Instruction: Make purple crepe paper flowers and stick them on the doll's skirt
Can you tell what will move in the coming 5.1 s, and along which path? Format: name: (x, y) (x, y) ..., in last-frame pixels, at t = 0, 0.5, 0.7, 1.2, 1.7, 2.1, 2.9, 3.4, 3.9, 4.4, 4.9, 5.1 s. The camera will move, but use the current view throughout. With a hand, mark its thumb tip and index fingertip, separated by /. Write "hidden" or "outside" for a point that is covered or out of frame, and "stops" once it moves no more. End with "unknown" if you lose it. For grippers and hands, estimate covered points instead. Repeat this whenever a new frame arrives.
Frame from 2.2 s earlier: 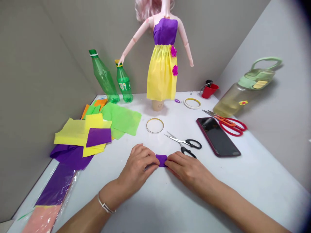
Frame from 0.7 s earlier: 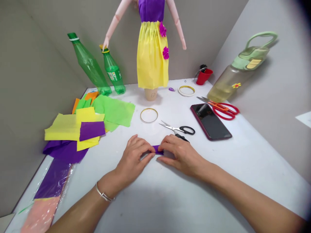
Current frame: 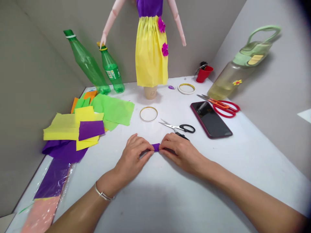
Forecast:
left hand: (151, 151)/(153, 152) (150, 150)/(152, 152) (150, 150)/(152, 153) (151, 152)/(152, 154) (150, 152)/(152, 154) (150, 151)/(152, 154) (148, 153)/(150, 157) (150, 155)/(159, 153) (148, 155)/(156, 156) (149, 157)/(152, 157) (155, 159)/(154, 156) (155, 159)/(154, 156)
right hand: (162, 149)/(160, 152) (163, 147)/(160, 150) (164, 147)/(160, 150) (161, 156)/(158, 152) (164, 149)/(161, 153) (163, 149)/(162, 153) (165, 152)/(166, 156) (168, 154)/(168, 159) (170, 153)/(168, 157) (169, 153)/(166, 159) (164, 152)/(164, 155) (164, 152)/(163, 156)

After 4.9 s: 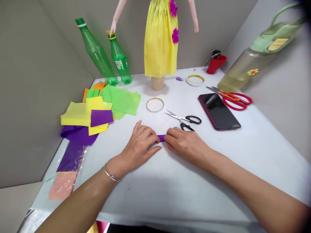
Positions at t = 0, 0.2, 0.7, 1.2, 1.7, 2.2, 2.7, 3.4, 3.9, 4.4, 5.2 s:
left hand: (160, 145)/(159, 143) (160, 145)/(159, 143) (159, 142)/(161, 142) (160, 143)/(160, 145) (159, 143)/(159, 145) (157, 141)/(158, 144) (155, 141)/(156, 146) (156, 145)/(163, 144) (152, 145)/(160, 145) (147, 145)/(160, 147) (160, 146)/(161, 144)
right hand: (169, 140)/(169, 143) (169, 140)/(168, 143) (169, 141)/(168, 144) (167, 147)/(165, 144) (168, 142)/(167, 145) (169, 142)/(167, 144) (171, 143)/(170, 147) (173, 145)/(173, 150) (173, 146)/(168, 147) (174, 146)/(174, 150) (170, 144)/(172, 148)

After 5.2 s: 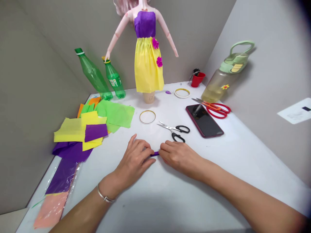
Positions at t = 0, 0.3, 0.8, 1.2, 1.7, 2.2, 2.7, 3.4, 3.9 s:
right hand: (163, 154)/(165, 158) (163, 153)/(165, 157) (160, 160)/(159, 156) (161, 156)/(159, 159) (163, 154)/(160, 158) (164, 156)/(164, 161) (161, 155)/(164, 158) (163, 155)/(163, 158) (163, 156)/(162, 158)

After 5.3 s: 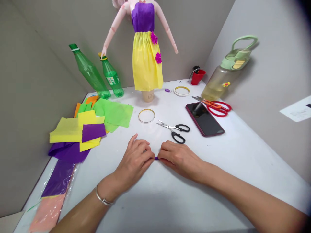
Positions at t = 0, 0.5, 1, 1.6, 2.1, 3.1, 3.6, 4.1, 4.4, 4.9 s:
left hand: (152, 157)/(154, 159) (152, 157)/(152, 159) (152, 156)/(152, 158) (151, 156)/(155, 158) (151, 157)/(154, 160) (156, 161)/(156, 162) (156, 162)/(156, 163) (158, 159)/(155, 162) stops
right hand: (161, 157)/(162, 161) (163, 156)/(163, 161) (163, 155)/(164, 160) (163, 157)/(158, 161) (166, 158)/(166, 162) (165, 158)/(162, 160) (166, 156)/(165, 160) (157, 158)/(159, 158) (163, 146)/(163, 152) (163, 142)/(163, 153)

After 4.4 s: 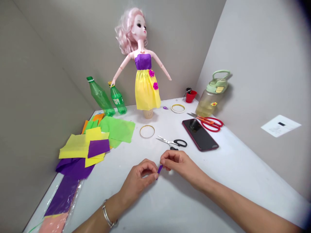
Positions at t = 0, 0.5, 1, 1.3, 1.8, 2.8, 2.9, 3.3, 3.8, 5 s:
small folded purple crepe paper strip: (159, 170) (157, 168) (156, 170) (152, 168) (151, 161) (153, 164) (153, 164) (153, 165) (151, 168) (141, 159)
small black-handled scissors: (172, 143) (172, 143) (172, 143) (172, 143) (172, 143) (172, 143) (172, 143) (172, 143) (172, 143) (160, 161)
left hand: (159, 175)/(155, 178) (157, 172)/(153, 175) (157, 172)/(154, 171) (153, 168)/(149, 167) (151, 168)/(148, 162) (155, 171)/(152, 163) (154, 170)/(152, 163) (154, 170)/(152, 165) (153, 166)/(151, 170) (142, 157)/(141, 159)
right hand: (161, 161)/(162, 167) (161, 158)/(162, 168) (156, 169)/(157, 172) (152, 167)/(153, 169) (148, 164)/(152, 165) (151, 165)/(154, 167) (151, 165)/(154, 168) (152, 166)/(154, 167) (151, 164)/(154, 166) (161, 173)/(154, 159)

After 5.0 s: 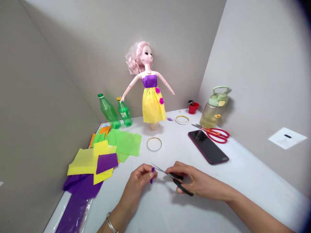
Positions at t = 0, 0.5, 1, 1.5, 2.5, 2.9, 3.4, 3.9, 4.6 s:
small folded purple crepe paper strip: (153, 175) (153, 177) (153, 178) (153, 179) (154, 179) (155, 175) (161, 176) (160, 179) (160, 179)
small black-handled scissors: (172, 177) (171, 180) (171, 180) (172, 180) (171, 178) (172, 166) (164, 174) (167, 174) (167, 176)
left hand: (154, 173)/(152, 175) (155, 175)/(153, 176) (156, 176)/(153, 177) (157, 175)/(153, 177) (157, 176)/(153, 178) (157, 173)/(156, 173) (162, 177)/(162, 179) stops
right hand: (176, 191)/(166, 175) (174, 196)/(166, 183) (174, 193)/(167, 186) (174, 190)/(167, 185) (175, 189)/(168, 182) (167, 178)/(165, 164) (161, 183)/(160, 168) (161, 183)/(160, 169) (164, 184)/(160, 171)

